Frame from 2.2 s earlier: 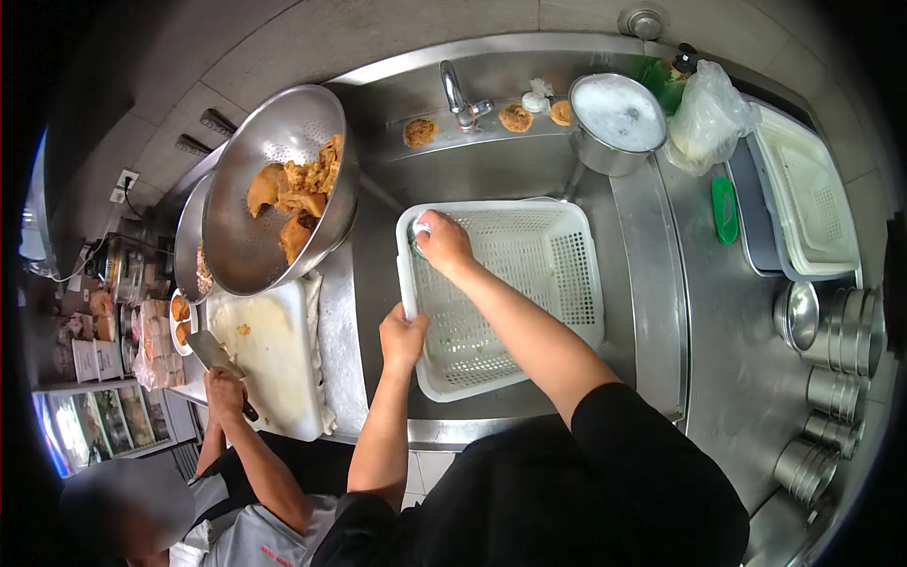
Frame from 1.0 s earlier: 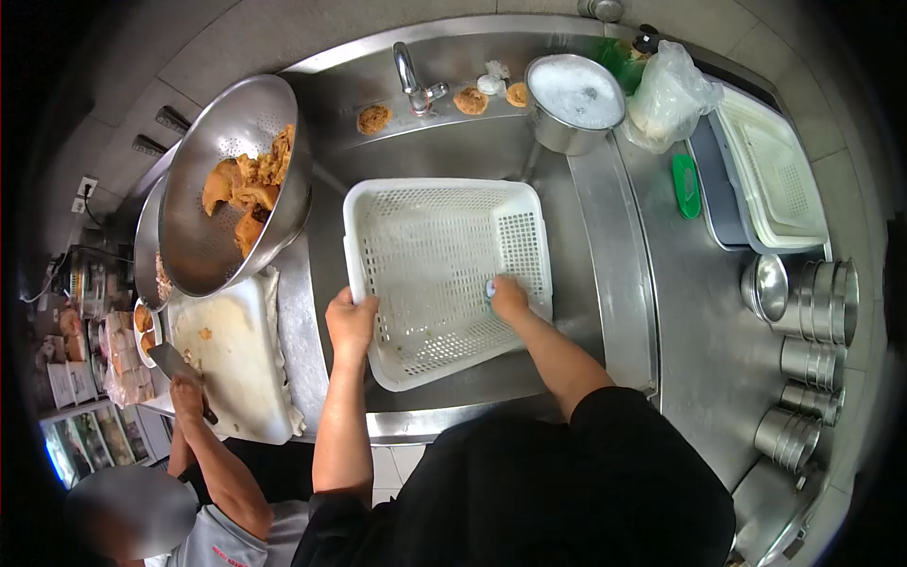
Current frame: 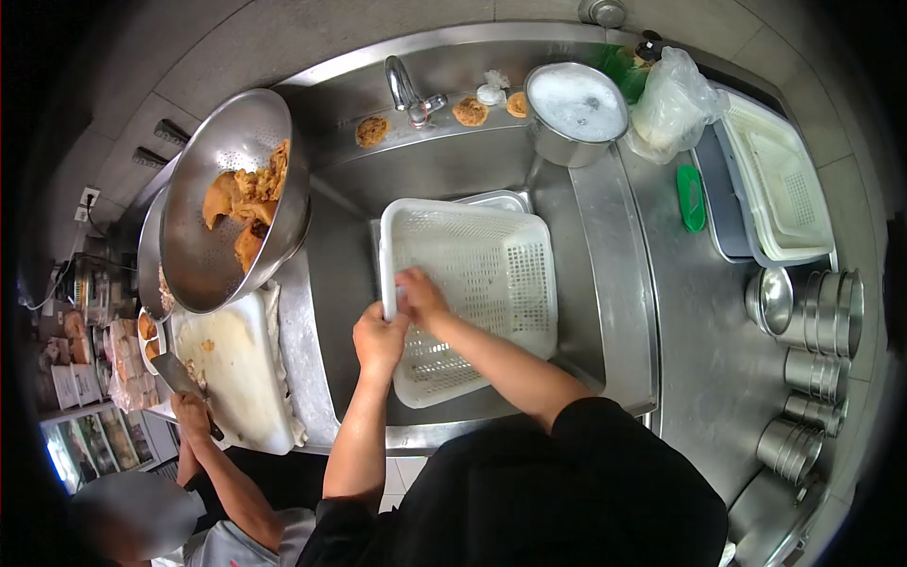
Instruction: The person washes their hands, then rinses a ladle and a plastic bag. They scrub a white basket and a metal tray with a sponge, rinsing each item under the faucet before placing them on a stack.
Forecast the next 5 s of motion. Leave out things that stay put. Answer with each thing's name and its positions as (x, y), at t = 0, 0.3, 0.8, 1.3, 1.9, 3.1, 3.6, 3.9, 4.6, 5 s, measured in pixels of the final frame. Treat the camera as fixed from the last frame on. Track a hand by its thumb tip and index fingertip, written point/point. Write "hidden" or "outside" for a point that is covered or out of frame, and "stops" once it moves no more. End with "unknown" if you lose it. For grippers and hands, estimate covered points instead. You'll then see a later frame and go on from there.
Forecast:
large white perforated basket: (468, 295) (432, 290) (441, 262) (416, 292) (427, 264) (423, 301) (423, 281) (425, 282) (427, 283) (437, 313)
blue and green sponge: (401, 293) (473, 270) (516, 216) (496, 256) (448, 283) (436, 231) (447, 281) (512, 266) (514, 305) (475, 275)
left hand: (396, 314)/(393, 309) (387, 291)/(380, 282) (407, 296)/(399, 289) (351, 308)/(305, 311) (408, 266)/(415, 253) (357, 313)/(363, 306) (353, 302)/(362, 299) (356, 305)/(368, 301) (361, 312)/(378, 309) (357, 315)/(373, 321)
right hand: (409, 286)/(403, 274) (477, 272)/(478, 261) (527, 229)/(527, 209) (505, 265)/(504, 247) (464, 301)/(450, 274) (442, 240)/(437, 221) (461, 294)/(455, 274) (513, 273)/(519, 259) (517, 274)/(510, 276) (513, 246)/(512, 251)

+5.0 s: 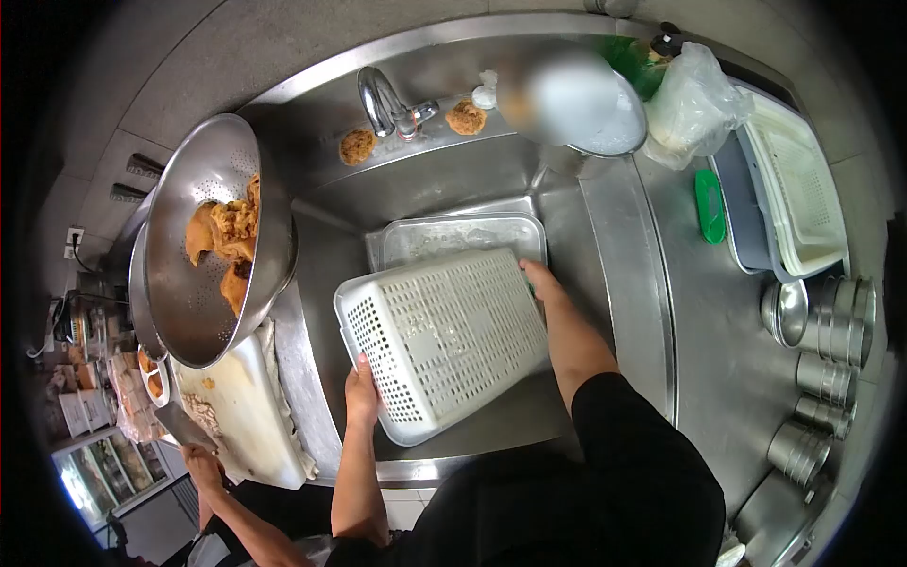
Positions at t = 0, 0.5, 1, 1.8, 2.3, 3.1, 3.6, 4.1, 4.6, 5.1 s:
large white perforated basket: (442, 340) (451, 336) (459, 306) (448, 309) (440, 296) (420, 316) (438, 298) (428, 332) (460, 323) (464, 336)
blue and green sponge: (480, 295) (404, 250) (434, 380) (565, 90) (578, 102) stops
left hand: (358, 351)/(375, 352) (375, 331)/(389, 341) (382, 301)/(401, 308) (385, 288)/(397, 305) (403, 270)/(409, 286) (377, 314)/(387, 320) (397, 287)/(404, 293) (385, 358)/(392, 369) (473, 435)/(460, 430) (386, 239)/(376, 204)
right hand: (518, 256)/(517, 260) (414, 250)/(403, 245) (452, 404)/(432, 397) (582, 94)/(570, 69) (450, 103)/(443, 73) (375, 172)/(389, 186) (392, 162)/(410, 167) (385, 197)/(387, 209) (384, 190)/(396, 190) (438, 236)/(452, 229)

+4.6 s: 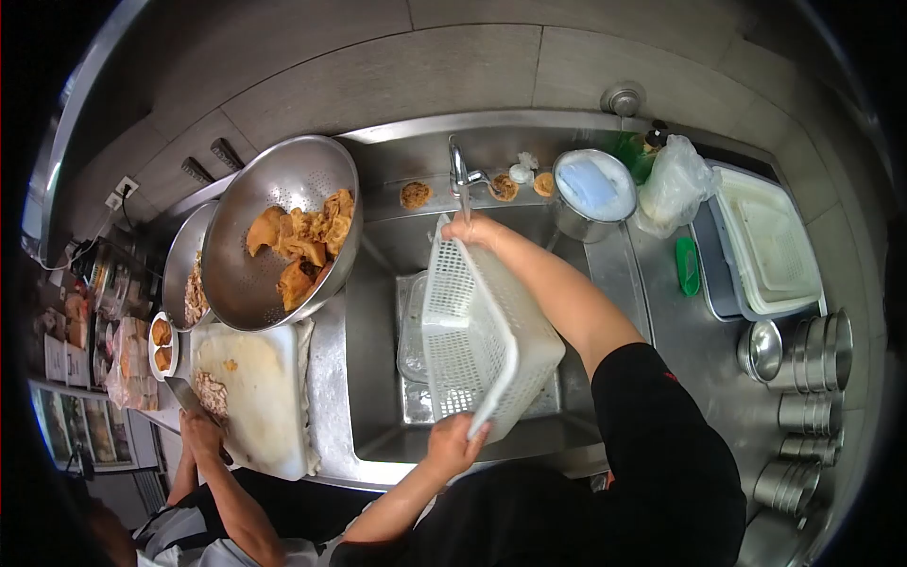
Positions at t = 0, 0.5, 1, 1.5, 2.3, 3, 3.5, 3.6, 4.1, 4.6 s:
large white perforated basket: (486, 335) (493, 335) (511, 322) (503, 326) (478, 342) (468, 312) (461, 338) (462, 345) (466, 334) (468, 299)
left hand: (488, 423)/(476, 420) (457, 250)/(451, 228) (471, 213)/(478, 223) (478, 219)/(485, 225) (463, 254)/(454, 247) (443, 339)/(440, 313) (432, 329)/(428, 344) (424, 349)/(422, 364) (495, 445)/(482, 432) (431, 280)/(442, 280)
right hand: (439, 230)/(445, 233) (482, 263)/(491, 261) (551, 298)/(570, 313) (531, 288)/(550, 300) (483, 302)/(491, 301) (443, 208)/(456, 217) (448, 231)/(447, 246) (448, 232)/(448, 245) (449, 219)/(451, 213) (505, 267)/(506, 259)

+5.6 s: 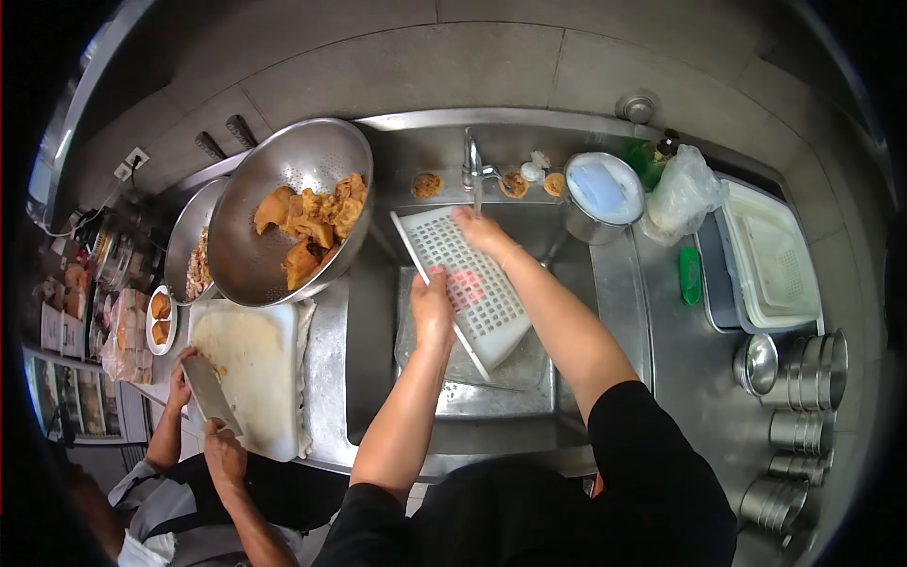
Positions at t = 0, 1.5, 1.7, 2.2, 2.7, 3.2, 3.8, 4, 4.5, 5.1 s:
large white perforated basket: (465, 288) (473, 291) (483, 292) (487, 292) (485, 326) (501, 333) (514, 381) (560, 372) (778, 230) (765, 255)
small white perforated basket: (777, 258) (777, 258) (777, 258) (777, 258) (777, 258) (777, 258) (777, 258) (782, 262) (875, 257) (832, 247)
left hand: (437, 264)/(440, 260) (489, 314)/(490, 290) (496, 312)/(501, 289) (492, 311)/(500, 289) (484, 353)/(491, 329) (494, 382)/(507, 350) (557, 429)/(554, 403) (632, 487)/(629, 450) (816, 340)/(816, 334) (719, 376)/(741, 357)
right hand: (450, 207)/(454, 207) (450, 241)/(449, 244) (453, 235)/(451, 232) (504, 183)/(510, 183) (502, 192)/(500, 191) (643, 350)/(646, 328) (772, 299)/(774, 286) (785, 280)/(788, 268) (889, 323)/(888, 330) (840, 309)/(844, 309)

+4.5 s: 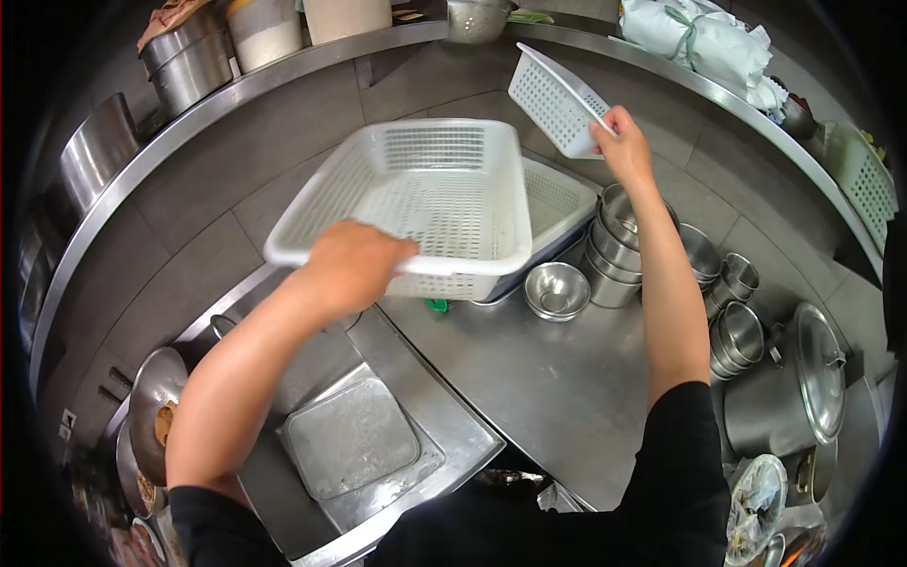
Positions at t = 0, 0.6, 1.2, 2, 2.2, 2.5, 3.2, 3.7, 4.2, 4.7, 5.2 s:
large white perforated basket: (418, 206) (484, 215) stops
blue and green sponge: (317, 290) (317, 290) (317, 290) (317, 290) (317, 290) (317, 290) (314, 290) (296, 343) (327, 408) (327, 483) (356, 483)
rectangular metal tray: (350, 437) (350, 437) (350, 437) (360, 442) (350, 441) (340, 440) (281, 435) (330, 437) (321, 442) (328, 439) (329, 441)
small white perforated basket: (561, 102) (517, 150) (504, 205) stops
left hand: (396, 265)/(399, 260) (453, 347)/(456, 318) (308, 475)/(297, 474) (302, 462)/(302, 470) (292, 458)/(294, 465) (281, 452)/(283, 458) (244, 429)/(241, 438) (278, 447)/(282, 457) (272, 453)/(283, 465) (274, 459)/(283, 467) (275, 460)/(283, 470)
right hand: (588, 123)/(601, 127) (526, 186)/(532, 181) (389, 374)/(387, 355) (383, 394)/(379, 367) (385, 395)/(381, 369) (386, 396)/(385, 369) (304, 292)/(302, 268) (286, 355)/(278, 328) (322, 412)/(320, 397) (329, 469)/(318, 458) (356, 475)/(348, 462)

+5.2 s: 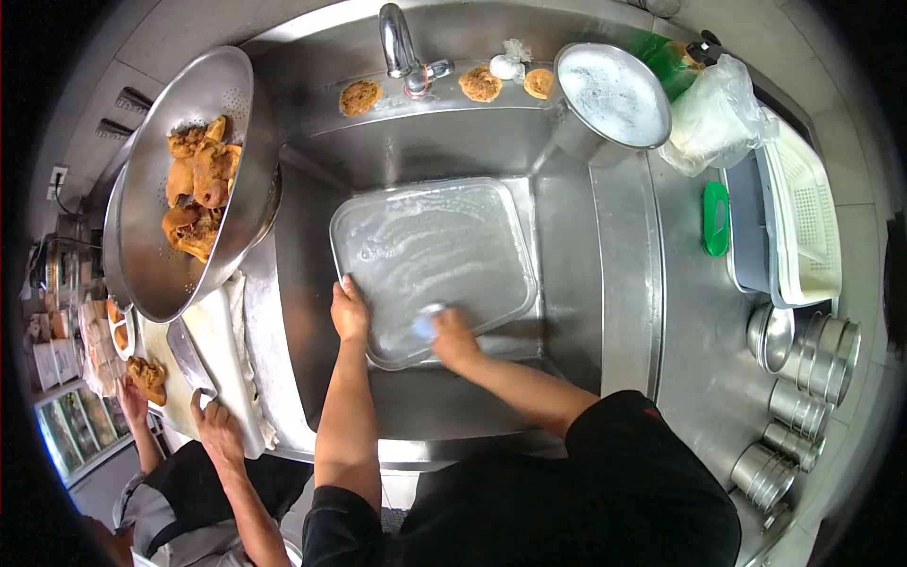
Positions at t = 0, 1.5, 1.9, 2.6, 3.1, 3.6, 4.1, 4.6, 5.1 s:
blue and green sponge: (428, 323) (574, 263) (338, 324) (476, 209) (374, 185) (478, 280) (512, 284) (603, 91) (623, 101)
rectangular metal tray: (434, 266) (431, 311) (395, 287) (401, 264) (423, 257) (428, 258) (432, 266) (462, 260) (447, 262)
left hand: (346, 273)/(347, 281) (390, 328)/(400, 304) (296, 303)/(321, 304) (321, 280)/(336, 296) (337, 277)/(351, 295) (347, 273)/(353, 276) (351, 274)/(361, 275) (410, 264)/(409, 254) (414, 267)/(417, 251)
right hand: (444, 328)/(443, 305) (578, 285)/(588, 241) (363, 337)/(347, 303) (466, 214)/(475, 199) (387, 197)/(382, 174) (471, 287)/(478, 268) (508, 291)/(511, 272) (613, 115)/(618, 73) (445, 90)/(445, 53)

